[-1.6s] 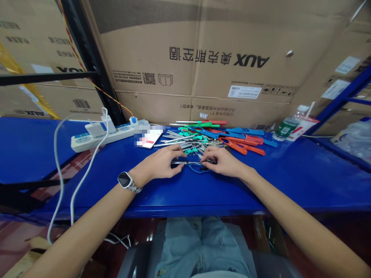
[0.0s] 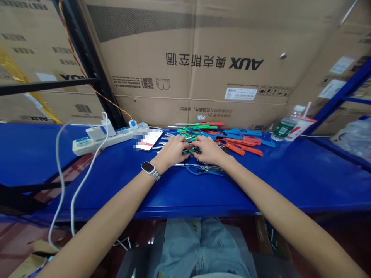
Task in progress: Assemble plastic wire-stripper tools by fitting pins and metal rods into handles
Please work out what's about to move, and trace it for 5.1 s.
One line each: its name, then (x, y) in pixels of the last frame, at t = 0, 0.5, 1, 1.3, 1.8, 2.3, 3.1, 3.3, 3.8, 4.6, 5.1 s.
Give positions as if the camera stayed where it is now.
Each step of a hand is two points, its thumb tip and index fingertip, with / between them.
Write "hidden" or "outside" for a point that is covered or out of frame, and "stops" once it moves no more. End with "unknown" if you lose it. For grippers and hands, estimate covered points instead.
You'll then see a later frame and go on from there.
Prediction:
small green plastic trigger: hidden hidden (191, 147) (194, 150) (193, 159) (194, 169) (199, 168) (199, 167) (197, 165) (197, 164) (196, 162)
left hand: (189, 154)/(188, 152) (185, 146)/(184, 148) (189, 149)/(187, 150) (192, 152)/(191, 155) (191, 158)/(191, 160) (189, 165)/(192, 169) (194, 165)/(198, 168) (194, 165)/(197, 168) (193, 170)/(193, 174) stops
right hand: (193, 153)/(191, 150) (199, 151)/(196, 149) (193, 151)/(191, 152) (193, 155)/(192, 150) (196, 160)/(196, 157) (203, 169)/(201, 156) (204, 168)/(198, 165) (199, 168)/(196, 161) (199, 167)/(197, 168) (200, 165)/(197, 166) (201, 164)/(195, 164)

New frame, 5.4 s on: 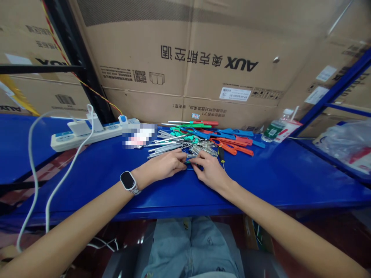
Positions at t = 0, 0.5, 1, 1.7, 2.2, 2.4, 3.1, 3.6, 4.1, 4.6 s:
blue handle cover half: hidden hidden hidden hidden hidden hidden (205, 130) (202, 131) (202, 151) (198, 163)
left hand: (186, 167)/(185, 172) (185, 165)/(186, 169) (181, 166)/(185, 166) (179, 165)/(185, 163) (188, 164)/(189, 158) (195, 156)/(192, 156) (190, 139)/(187, 145) (186, 128)/(186, 134) (194, 138)/(188, 145) (189, 142)/(180, 152)
right hand: (193, 163)/(187, 163) (192, 165)/(189, 164) (192, 165)/(191, 165) (192, 166)/(193, 166) (207, 154)/(205, 156) (217, 151)/(215, 153) (195, 134)/(197, 133) (203, 137)/(199, 134) (201, 154)/(195, 146) (200, 170)/(198, 161)

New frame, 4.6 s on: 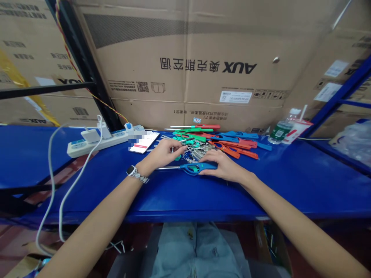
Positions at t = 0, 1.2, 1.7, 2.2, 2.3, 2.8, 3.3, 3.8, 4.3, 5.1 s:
blue handle shell with metal rod: (189, 168) (191, 169) (193, 168) (194, 168) (194, 169) (192, 169) (187, 170) (185, 171) (187, 172) (186, 153)
small green plastic trigger: (194, 168) hidden hidden hidden hidden hidden hidden (188, 171) (190, 172) (188, 155)
blue handle cover half: (198, 168) (199, 169) (201, 169) (202, 169) (203, 169) (201, 169) (198, 170) (194, 171) (196, 172) (194, 162)
left hand: (188, 147)/(180, 157) (196, 177)/(193, 169) (198, 175)/(196, 166) (198, 174)/(198, 167) (200, 174)/(200, 167) (196, 174)/(196, 168) (192, 176)/(194, 167) (188, 178)/(190, 167) (188, 179)/(191, 168) (182, 142)/(182, 155)
right hand: (199, 175)/(198, 165) (199, 175)/(197, 168) (202, 173)/(200, 167) (203, 175)/(203, 169) (204, 174)/(202, 168) (206, 175)/(205, 168) (205, 176)/(206, 170) (193, 175)/(192, 169) (194, 178)/(197, 171) (188, 159)/(185, 164)

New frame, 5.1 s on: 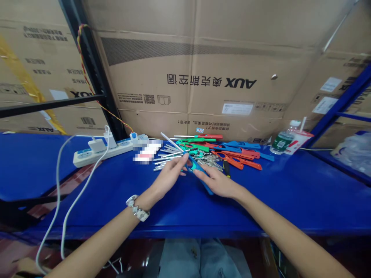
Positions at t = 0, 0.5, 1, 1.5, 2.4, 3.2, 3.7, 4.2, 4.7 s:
blue handle shell with metal rod: (192, 164) (165, 158) (174, 157) (180, 162) (182, 164) (189, 164) (190, 163) (189, 162) (198, 155)
small green plastic trigger: (194, 166) hidden hidden hidden hidden hidden hidden hidden (196, 152)
blue handle cover half: (199, 173) (161, 169) (169, 161) hidden hidden (184, 166) (185, 166) (187, 162) (189, 159)
small green plastic collar: hidden hidden hidden hidden hidden (193, 163) (192, 164) (187, 163) (206, 152)
left hand: (188, 153)/(188, 166) (179, 139)/(179, 146) (181, 153)/(179, 160) (187, 161)/(185, 166) (187, 165)/(187, 165) (191, 168)/(190, 168) (186, 168)/(189, 158) (186, 166)/(190, 151) (188, 164)/(184, 163)
right hand: (194, 170)/(190, 175) (188, 168)/(188, 171) (184, 167)/(185, 165) (218, 146)/(215, 147) (212, 156)/(209, 154) (194, 162)/(195, 160) (192, 161)/(195, 162) (185, 161)/(192, 161) (207, 148)/(208, 152)

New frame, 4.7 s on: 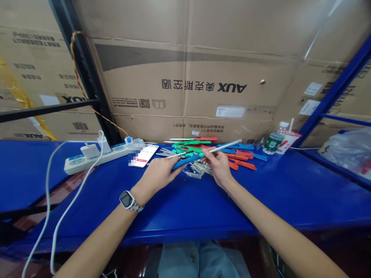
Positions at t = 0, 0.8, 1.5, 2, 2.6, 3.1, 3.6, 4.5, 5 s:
blue handle shell with metal rod: (194, 158) (204, 150) (203, 150) (184, 178) (172, 190) stops
small green plastic trigger: (192, 154) hidden hidden hidden hidden (177, 186) stops
blue handle cover half: (185, 161) (201, 160) (209, 152) (196, 178) (185, 187) stops
black and yellow screwdriver: (223, 172) (223, 172) (223, 172) (224, 175) (214, 160) (186, 152) (198, 159) (212, 151) (213, 150)
small green plastic collar: (201, 154) (205, 140) hidden hidden (161, 190) (161, 190) (161, 190) hidden hidden
left hand: (185, 167)/(180, 166) (199, 171)/(199, 165) (193, 156)/(198, 146) (191, 185)/(191, 174) (188, 167)/(184, 172) (183, 160)/(179, 168) (182, 162)/(179, 169) (193, 172)/(190, 172) (191, 170)/(189, 172)
right hand: (202, 150)/(203, 154) (192, 157)/(194, 158) (202, 160)/(199, 159) (215, 166)/(215, 166) (210, 158)/(213, 148) (187, 157)/(188, 152) (189, 161)/(193, 157) (205, 151)/(209, 149) (203, 149)/(208, 149)

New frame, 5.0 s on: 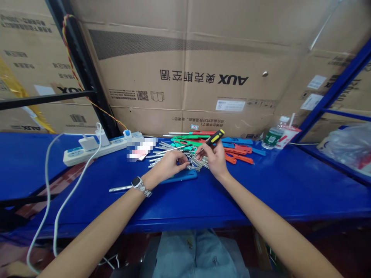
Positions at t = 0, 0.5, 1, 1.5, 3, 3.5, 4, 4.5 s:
black and yellow screwdriver: (211, 143) (210, 142) (214, 145) (212, 143) (204, 150) (200, 146) stops
left hand: (189, 164)/(187, 166) (189, 164)/(188, 166) (192, 163)/(190, 166) (192, 162)/(191, 164) (195, 178)/(191, 174) (209, 139)/(201, 137) (208, 136)/(203, 134) (210, 139)/(208, 137)
right hand: (200, 143)/(207, 142) (200, 143)/(206, 141) (200, 142)/(207, 146) (201, 141)/(206, 146) (191, 151)/(197, 155) (188, 151)/(193, 159) (191, 154)/(196, 155) (193, 155)/(195, 157)

